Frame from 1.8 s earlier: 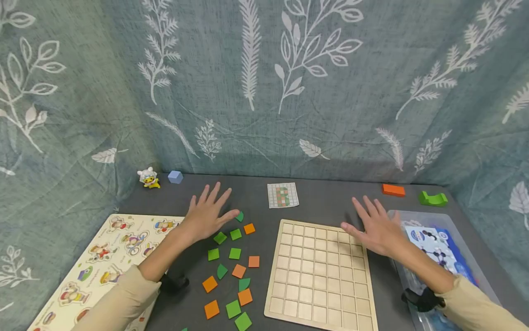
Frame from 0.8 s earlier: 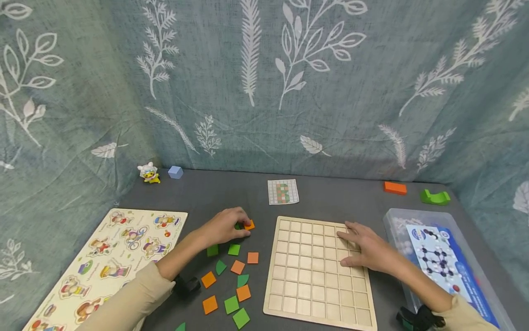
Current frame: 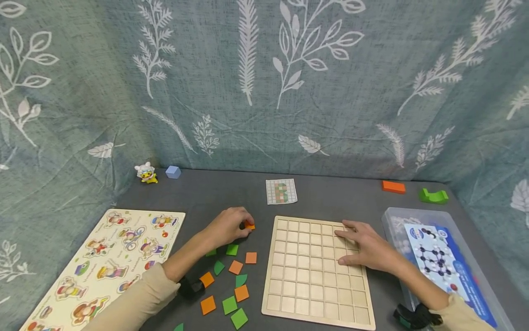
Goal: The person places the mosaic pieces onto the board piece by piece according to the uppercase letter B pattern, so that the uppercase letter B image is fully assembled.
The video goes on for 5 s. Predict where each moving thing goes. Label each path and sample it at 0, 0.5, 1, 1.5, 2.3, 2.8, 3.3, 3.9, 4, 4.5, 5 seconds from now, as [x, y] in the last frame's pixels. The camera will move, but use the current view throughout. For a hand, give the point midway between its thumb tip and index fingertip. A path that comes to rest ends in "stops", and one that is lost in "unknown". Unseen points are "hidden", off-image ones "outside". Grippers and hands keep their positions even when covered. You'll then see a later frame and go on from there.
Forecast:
orange square tile: [250, 226] [287, 227] [304, 237] stops
light green square tile: [218, 233] [218, 233] [218, 233] [218, 233] [218, 233] [218, 233] [218, 233] [218, 233] [218, 232] [221, 229] [312, 231]
left hand: [243, 226] [278, 230] [295, 237] [296, 238] [287, 233] [213, 226] [209, 230] [212, 232] [212, 233] [219, 229] [304, 233]

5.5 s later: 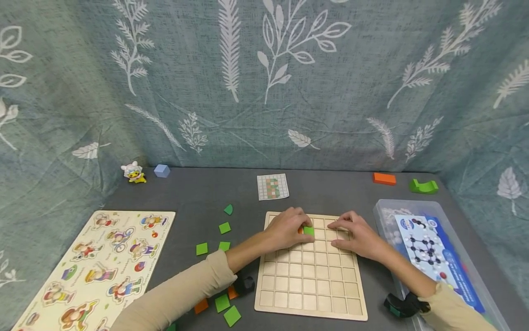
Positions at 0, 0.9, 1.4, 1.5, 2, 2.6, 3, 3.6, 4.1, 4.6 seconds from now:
dark green quarter-circle tile: [228, 210] [228, 210] [228, 210] [228, 210] [267, 210] [322, 231] [321, 234] stops
left hand: [301, 232] [245, 211] [222, 210] [222, 211] [261, 212] [314, 234] [312, 236] [270, 240] [206, 235] [198, 250]

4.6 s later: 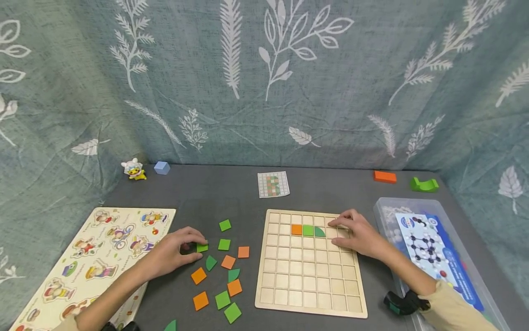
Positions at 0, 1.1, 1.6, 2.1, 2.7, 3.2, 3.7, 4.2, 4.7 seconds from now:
light green square tile: [202, 246] [273, 243] [297, 243] stops
salmon square tile: [243, 252] [243, 252] [243, 252] [243, 252] [243, 252] [243, 252] [243, 252] [244, 246] [297, 254]
left hand: [198, 248] [264, 241] [287, 243] [288, 244] [238, 222] [222, 243] [235, 252] [239, 247] [287, 253]

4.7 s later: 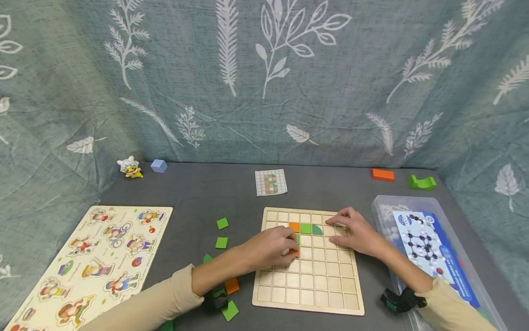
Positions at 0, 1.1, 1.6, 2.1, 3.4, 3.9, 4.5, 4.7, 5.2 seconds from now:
light green square tile: [222, 222] [222, 222] [222, 222] [223, 224] [307, 252] stops
left hand: [284, 251] [248, 245] [213, 220] [216, 224] [300, 255] [299, 256] [254, 244] [219, 246] [202, 260]

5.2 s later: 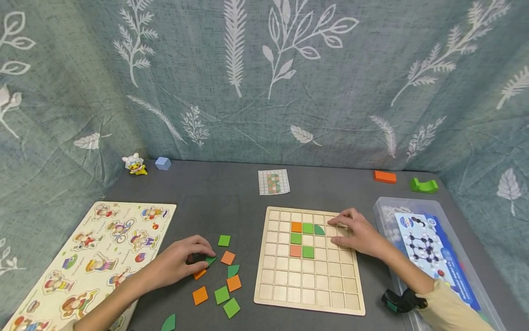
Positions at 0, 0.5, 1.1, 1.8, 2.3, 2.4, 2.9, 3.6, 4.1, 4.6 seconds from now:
dark green quarter-circle tile: [210, 260] [210, 256] [211, 253] [242, 241] [314, 244] [315, 246] [320, 254] stops
left hand: [205, 258] [206, 256] [207, 253] [241, 244] [310, 247] [315, 250] [316, 249] [309, 256] [245, 238] [215, 238]

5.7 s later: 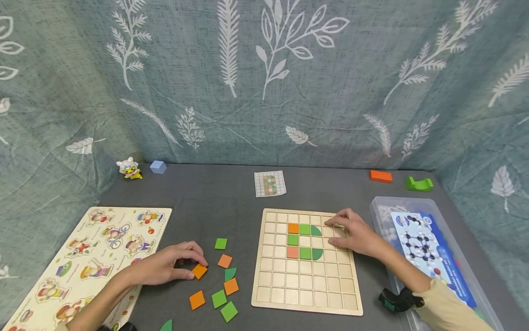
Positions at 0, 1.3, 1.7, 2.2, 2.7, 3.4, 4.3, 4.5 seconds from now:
orange square tile: [199, 270] [319, 242] stops
light green square tile: [221, 244] [221, 244] [221, 244] [221, 244] [221, 244] [221, 244] [239, 243] [267, 258]
left hand: [194, 266] [309, 245] [308, 247] [273, 250] [209, 250] [209, 245] [233, 246] [257, 257]

